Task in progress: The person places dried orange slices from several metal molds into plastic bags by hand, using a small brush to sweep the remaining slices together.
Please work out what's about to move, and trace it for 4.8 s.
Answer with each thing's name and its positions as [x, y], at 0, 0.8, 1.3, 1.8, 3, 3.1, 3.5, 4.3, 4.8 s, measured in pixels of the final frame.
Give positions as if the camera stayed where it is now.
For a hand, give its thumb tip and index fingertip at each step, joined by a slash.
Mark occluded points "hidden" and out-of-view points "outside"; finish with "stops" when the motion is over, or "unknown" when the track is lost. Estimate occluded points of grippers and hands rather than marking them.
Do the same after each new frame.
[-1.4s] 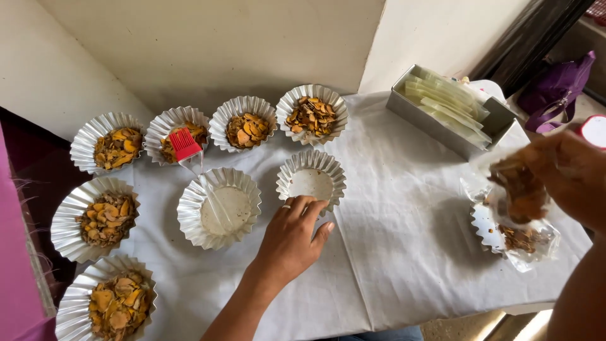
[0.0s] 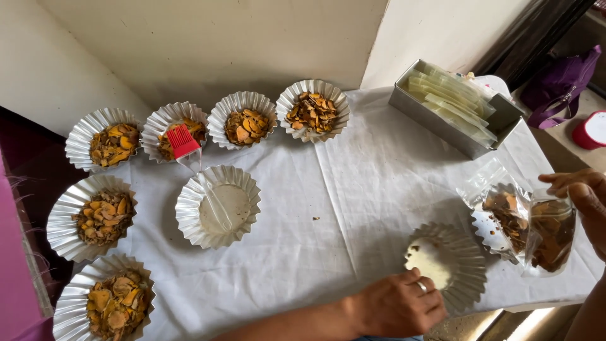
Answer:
small clear plastic bag of dried slices: [549, 232] [455, 257] [453, 252] [453, 252] [453, 252] [453, 252] [454, 246] [455, 211] [455, 211]
fluted metal mold with crumbs: [445, 267] [430, 267] [430, 267] [430, 267] [430, 267] [430, 267] [430, 267] [430, 267] hidden
fluted metal mold, initially empty: [218, 206] [218, 206] [218, 206] [218, 206] [218, 206] [218, 206] [218, 206] [213, 199] [201, 192]
left hand: [436, 301]/[427, 305] [293, 236]/[292, 228] [267, 218]/[257, 208] [265, 216]/[257, 207] [260, 217]/[255, 211] [261, 217]/[257, 211] [261, 218]/[257, 213] [255, 217]/[258, 213] [276, 217]/[263, 207]
right hand: [575, 187]/[559, 195] [457, 228]/[442, 224] [465, 222]/[453, 198] [578, 223]/[582, 213] unknown

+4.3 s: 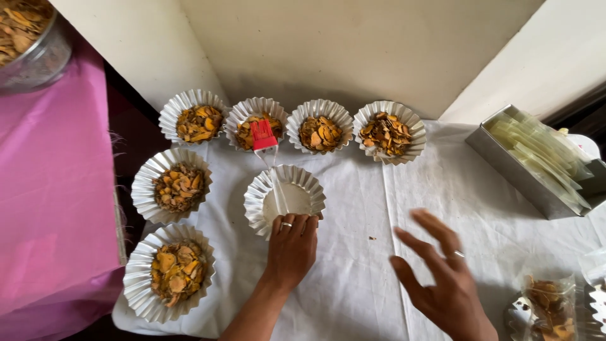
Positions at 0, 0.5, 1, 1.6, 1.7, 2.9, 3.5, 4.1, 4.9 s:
fluted metal mold, initially empty: [284, 201] [285, 196] [298, 189] [298, 189] [298, 189] [390, 200] [406, 201] stops
red silicone brush with clear handle: [273, 173] [273, 173] [280, 167] [272, 184] [272, 186] [255, 203] [272, 178] [269, 173] [275, 213]
fluted metal mold of dried orange slices: [389, 133] [389, 133] [385, 130] [387, 136] [387, 137] [306, 199] [308, 193] stops
left hand: [311, 225]/[314, 222] [336, 231]/[323, 218] [281, 171]/[257, 180] [279, 190]/[270, 194] [279, 193]/[272, 194] [254, 198]/[264, 197] [286, 178]/[285, 177] [290, 187]/[280, 198] [303, 194]/[301, 178]
right hand: [392, 260]/[396, 233] [360, 158]/[354, 139] [404, 143]/[398, 142] [416, 141]/[425, 132] [418, 141]/[425, 134] [342, 193]/[339, 182] [339, 181]/[341, 169] [309, 192]/[308, 178] [329, 176]/[325, 172]

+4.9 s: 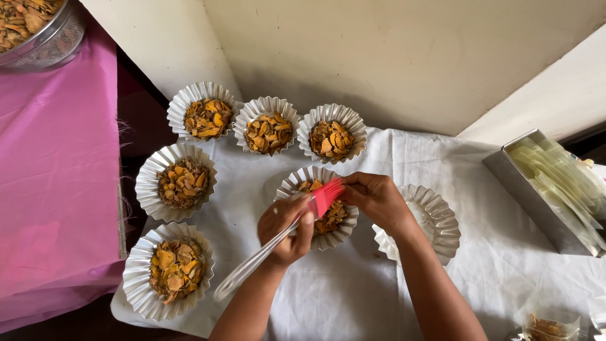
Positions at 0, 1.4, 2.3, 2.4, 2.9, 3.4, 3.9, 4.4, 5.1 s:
red silicone brush with clear handle: [282, 235] [268, 224] [267, 225] [265, 231] [270, 227] [264, 221] [269, 223] [265, 227] [264, 227]
left hand: [312, 210]/[311, 193] [296, 205]/[299, 191] [292, 202]/[293, 188] [289, 210]/[288, 194] [298, 208]/[301, 195] [290, 201]/[291, 188] [295, 202]/[296, 190] [290, 207]/[290, 194] [292, 209]/[294, 195]
right hand: [340, 189]/[335, 184] [356, 197]/[349, 187] [337, 205]/[334, 199] [338, 198]/[334, 193] [345, 200]/[340, 196] [373, 211]/[374, 204] [329, 214]/[330, 208] [337, 203]/[337, 196] [350, 195]/[348, 191]

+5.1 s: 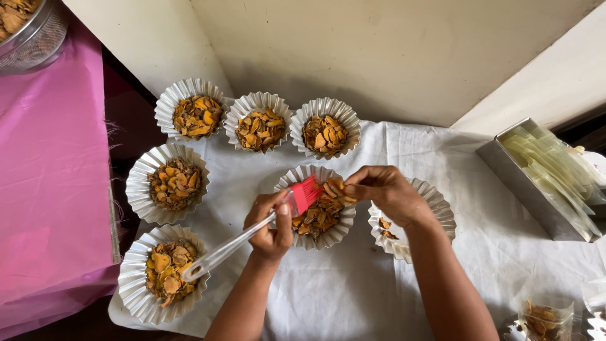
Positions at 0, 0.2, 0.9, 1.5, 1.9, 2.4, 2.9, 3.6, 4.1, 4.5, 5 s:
fluted metal mold, initially empty: [412, 219] [412, 219] [410, 206] stops
red silicone brush with clear handle: [258, 226] [254, 210] [266, 201] [261, 209] [267, 223] [268, 214] [258, 216] [256, 219] [259, 219] [254, 217] [274, 209]
left hand: [285, 207]/[287, 192] [281, 193]/[281, 179] [292, 192]/[295, 181] [283, 195]/[285, 181] [294, 205]/[295, 190] [295, 200]/[299, 192] [284, 198]/[288, 189] [284, 201]/[287, 189] [283, 202]/[286, 191] [280, 201]/[285, 190] [306, 188]/[307, 176]
right hand: [344, 191]/[342, 186] [382, 204]/[383, 199] [399, 191]/[404, 183] [314, 229]/[310, 212] [336, 202]/[329, 190] [349, 198]/[338, 183] [399, 196]/[397, 174] [321, 207]/[328, 207] [321, 216]/[325, 210] [345, 190]/[341, 179] [358, 190]/[353, 156]

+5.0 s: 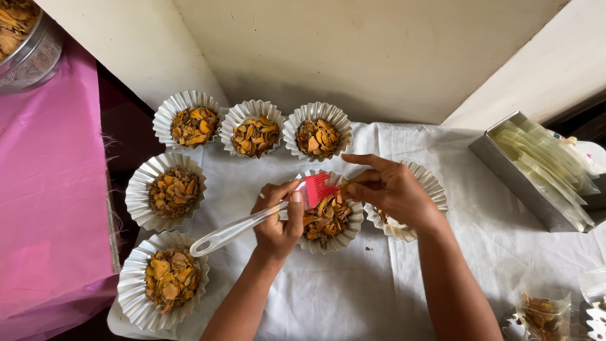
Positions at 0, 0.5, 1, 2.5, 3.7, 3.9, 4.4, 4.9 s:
red silicone brush with clear handle: [265, 214] [258, 214] [260, 217] [264, 218] [267, 223] [267, 223] [259, 220] [270, 229]
left hand: [296, 193]/[296, 180] [283, 194]/[284, 183] [287, 199]/[288, 188] [291, 199]/[291, 188] [294, 204]/[296, 193] [295, 203]/[296, 192] [285, 201]/[286, 190] [298, 209]/[300, 199]
right hand: [348, 193]/[342, 159] [335, 207]/[332, 193] [327, 197]/[330, 199] [336, 204]/[335, 201] [393, 200]/[390, 197] [397, 198]/[400, 189] [317, 210]/[323, 208] [332, 210]/[330, 205]

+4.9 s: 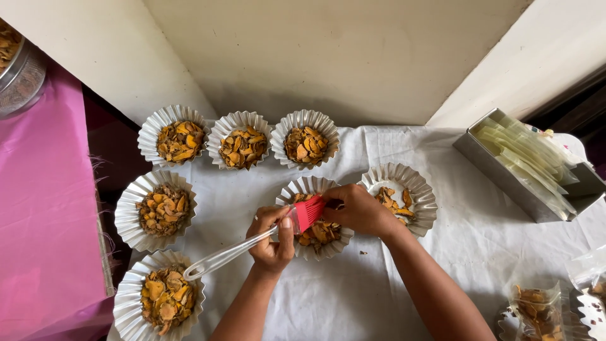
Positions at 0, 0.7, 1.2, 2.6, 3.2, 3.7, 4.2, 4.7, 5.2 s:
left hand: [287, 216]/[288, 206] [282, 213]/[282, 202] [273, 209]/[274, 198] [279, 208]/[279, 194] [277, 210]/[276, 191] [279, 213]/[275, 194] [281, 217]/[279, 200] [284, 219]/[289, 203] [283, 215]/[286, 201]
right hand: [321, 214]/[319, 209] [387, 203]/[384, 208] [308, 232]/[311, 211] [360, 183]/[354, 174] [308, 237]/[306, 216] [321, 215]/[316, 210] [321, 200]/[315, 196] [322, 193]/[314, 190] [391, 201]/[395, 191]

